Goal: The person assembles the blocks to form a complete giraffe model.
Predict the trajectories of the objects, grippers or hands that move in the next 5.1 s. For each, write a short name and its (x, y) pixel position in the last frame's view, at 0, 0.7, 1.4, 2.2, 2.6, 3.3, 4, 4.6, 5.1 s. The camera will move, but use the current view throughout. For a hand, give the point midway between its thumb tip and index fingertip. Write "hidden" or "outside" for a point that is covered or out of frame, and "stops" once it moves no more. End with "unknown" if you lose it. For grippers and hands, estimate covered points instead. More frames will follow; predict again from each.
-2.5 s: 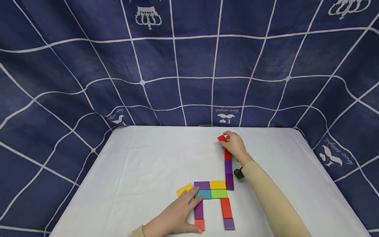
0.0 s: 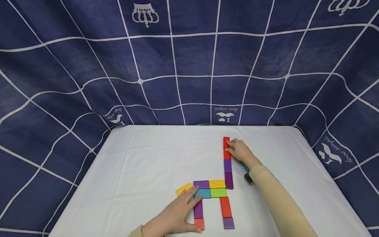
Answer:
small lime green square block: hidden hidden (240, 156) (236, 142) (234, 135) (228, 133) (225, 134) stops
right hand: (226, 147) (226, 146) (237, 158) (237, 144) (234, 136) (228, 136) (224, 138) stops

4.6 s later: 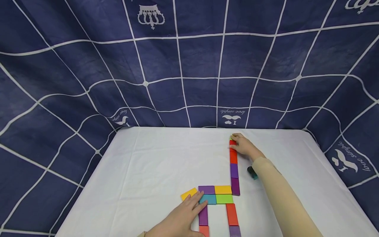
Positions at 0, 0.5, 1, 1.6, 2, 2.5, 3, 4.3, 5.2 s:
teal triangular block: (255, 176) (255, 176) (255, 176) (255, 176) (257, 169) (251, 146) (245, 143) (242, 139) (243, 138)
right hand: (230, 142) (230, 142) (230, 142) (244, 158) (255, 171) (252, 149) (248, 142) (245, 138) (240, 136)

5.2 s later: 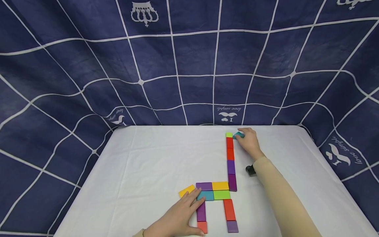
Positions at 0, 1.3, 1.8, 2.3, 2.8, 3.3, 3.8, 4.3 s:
right hand: (237, 134) (226, 144) (222, 185) (222, 208) (224, 214) (225, 214) unknown

